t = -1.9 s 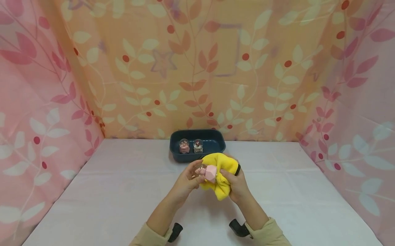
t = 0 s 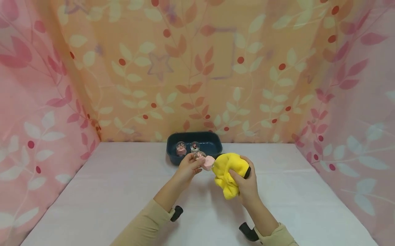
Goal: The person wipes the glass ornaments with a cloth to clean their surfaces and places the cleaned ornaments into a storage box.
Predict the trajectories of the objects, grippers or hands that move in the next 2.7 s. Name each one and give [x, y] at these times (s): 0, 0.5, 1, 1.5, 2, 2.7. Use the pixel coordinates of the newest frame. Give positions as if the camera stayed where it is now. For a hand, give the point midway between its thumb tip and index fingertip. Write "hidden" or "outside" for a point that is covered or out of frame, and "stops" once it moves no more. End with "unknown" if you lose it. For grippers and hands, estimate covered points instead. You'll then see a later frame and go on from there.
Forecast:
glass globe ornament with pink base: [204, 161] [207, 147] [211, 148] stops
yellow cloth with black trim: [230, 174] [244, 185] [251, 193] [248, 193] [226, 184] [229, 186]
left hand: [202, 157] [206, 143] [210, 146] [209, 145] [196, 149] [166, 172]
right hand: [235, 165] [249, 175] [255, 181] [252, 181] [228, 172] [238, 177]

